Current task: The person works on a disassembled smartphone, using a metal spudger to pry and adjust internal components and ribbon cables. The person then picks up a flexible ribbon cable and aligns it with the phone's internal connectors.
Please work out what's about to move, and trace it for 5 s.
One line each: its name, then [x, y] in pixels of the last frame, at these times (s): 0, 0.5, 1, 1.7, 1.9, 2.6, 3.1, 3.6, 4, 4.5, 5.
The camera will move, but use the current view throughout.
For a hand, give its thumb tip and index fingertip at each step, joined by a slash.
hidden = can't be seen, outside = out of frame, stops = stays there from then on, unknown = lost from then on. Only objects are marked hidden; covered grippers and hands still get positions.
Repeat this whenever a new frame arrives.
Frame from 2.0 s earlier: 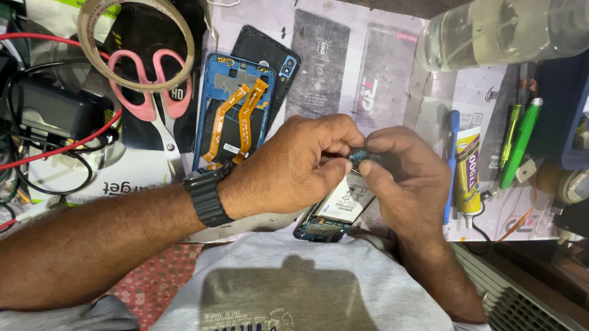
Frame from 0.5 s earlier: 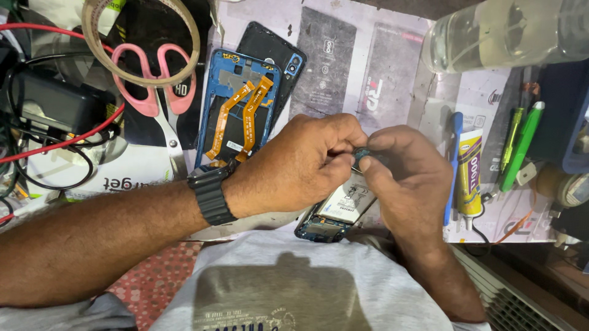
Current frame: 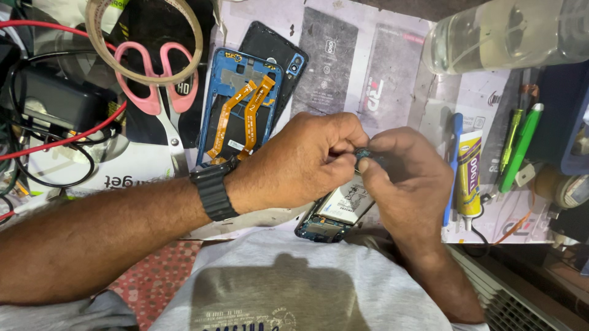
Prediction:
left hand: [356, 159]/[356, 157] [354, 158]/[357, 154] [354, 156]/[355, 156] [352, 156]/[352, 156] [348, 157]/[355, 156] [352, 162]/[350, 162] [352, 154]/[348, 153] [346, 153]/[352, 150] [347, 153]/[351, 152] [348, 157]/[349, 151] [347, 159]/[349, 152]

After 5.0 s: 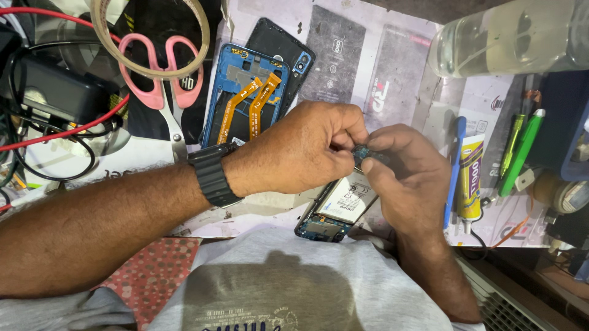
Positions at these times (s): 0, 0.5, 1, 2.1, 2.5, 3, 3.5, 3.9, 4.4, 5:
left hand: [352, 159]/[354, 152] [360, 162]/[354, 152] [354, 158]/[355, 154] [353, 157]/[353, 153] [356, 160]/[352, 153] [359, 161]/[351, 153] [351, 159]/[352, 150] [356, 164]/[365, 141] [373, 165]/[370, 133] [364, 167]/[364, 153]

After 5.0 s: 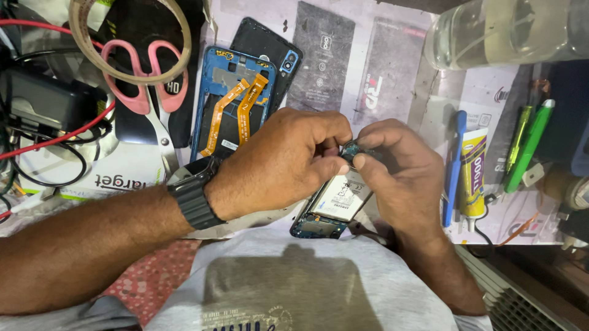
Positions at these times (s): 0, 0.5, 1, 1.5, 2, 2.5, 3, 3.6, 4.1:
left hand: [357, 163]/[356, 148] [345, 162]/[345, 147] [347, 160]/[346, 151] [359, 155]/[359, 141] [355, 157]/[355, 142] [356, 147]/[343, 152] [344, 149]/[336, 150] [360, 144]/[352, 143] [374, 142]/[362, 145]

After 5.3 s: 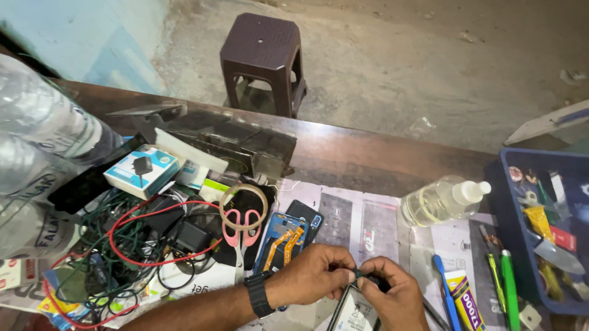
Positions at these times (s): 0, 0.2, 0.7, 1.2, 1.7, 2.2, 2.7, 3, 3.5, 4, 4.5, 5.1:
opened smartphone with exposed white battery: [354, 317] [343, 274] [343, 229] [342, 225] stops
left hand: [351, 276]/[351, 279] [343, 236]/[345, 238] [347, 195]/[344, 192] [345, 192]/[343, 190] [347, 190]/[345, 193] [348, 193]/[346, 195] [349, 193]/[345, 196] [350, 193]/[346, 195] [351, 194]/[347, 196] [351, 193]/[348, 195] [347, 193]/[345, 195] [347, 193]/[342, 193]
right hand: [359, 282]/[361, 274] [351, 242]/[353, 233] [357, 201]/[358, 187] [355, 198]/[358, 183] [357, 199]/[359, 186] [358, 201]/[365, 187] [359, 201]/[362, 190] [357, 202]/[362, 189] [356, 197]/[363, 189] stops

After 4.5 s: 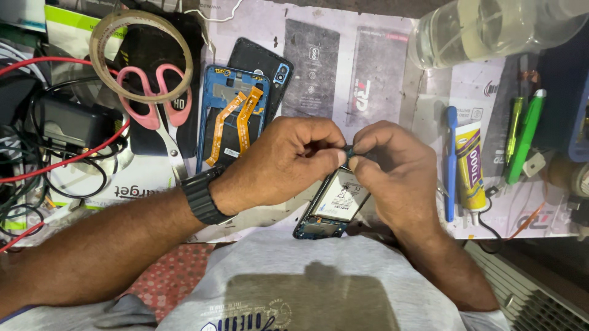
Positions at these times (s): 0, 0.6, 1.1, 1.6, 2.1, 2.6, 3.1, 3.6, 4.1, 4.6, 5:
left hand: [341, 158]/[339, 161] [341, 158]/[335, 158] [338, 157]/[336, 156] [333, 160]/[337, 155] [331, 156]/[341, 151] [334, 146]/[345, 155] [340, 149]/[345, 158] [337, 153]/[345, 156] stops
right hand: [354, 164]/[359, 151] [353, 162]/[358, 152] [352, 160]/[358, 149] [355, 159]/[359, 149] [371, 151]/[369, 136] [370, 147]/[373, 134] [369, 148]/[369, 132] [362, 154]/[365, 135] [360, 155]/[365, 137] [358, 155]/[362, 138] [355, 156]/[361, 138]

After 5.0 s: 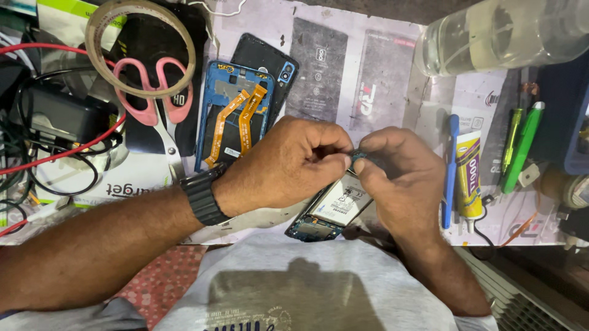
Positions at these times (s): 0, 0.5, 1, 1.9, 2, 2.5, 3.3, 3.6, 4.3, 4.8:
opened smartphone with exposed white battery: [341, 199] [339, 200] [339, 199] [338, 199] [339, 199] [340, 200] [339, 199] [340, 198] [358, 169] [353, 160]
left hand: [343, 163]/[348, 163] [345, 160]/[347, 162] [343, 163]/[342, 164] [345, 166]/[339, 167] [345, 166]/[340, 168] [346, 163]/[342, 166] [344, 158]/[349, 156] [340, 157]/[347, 159] [338, 169]/[358, 155] [336, 139]/[361, 97]
right hand: [359, 165]/[366, 147] [357, 165]/[364, 147] [357, 167]/[364, 146] [357, 167]/[361, 148] [359, 168]/[362, 148] [363, 170]/[364, 149] [363, 166]/[364, 143] [368, 164]/[367, 142] [405, 154]/[418, 118] [390, 172]/[410, 133]

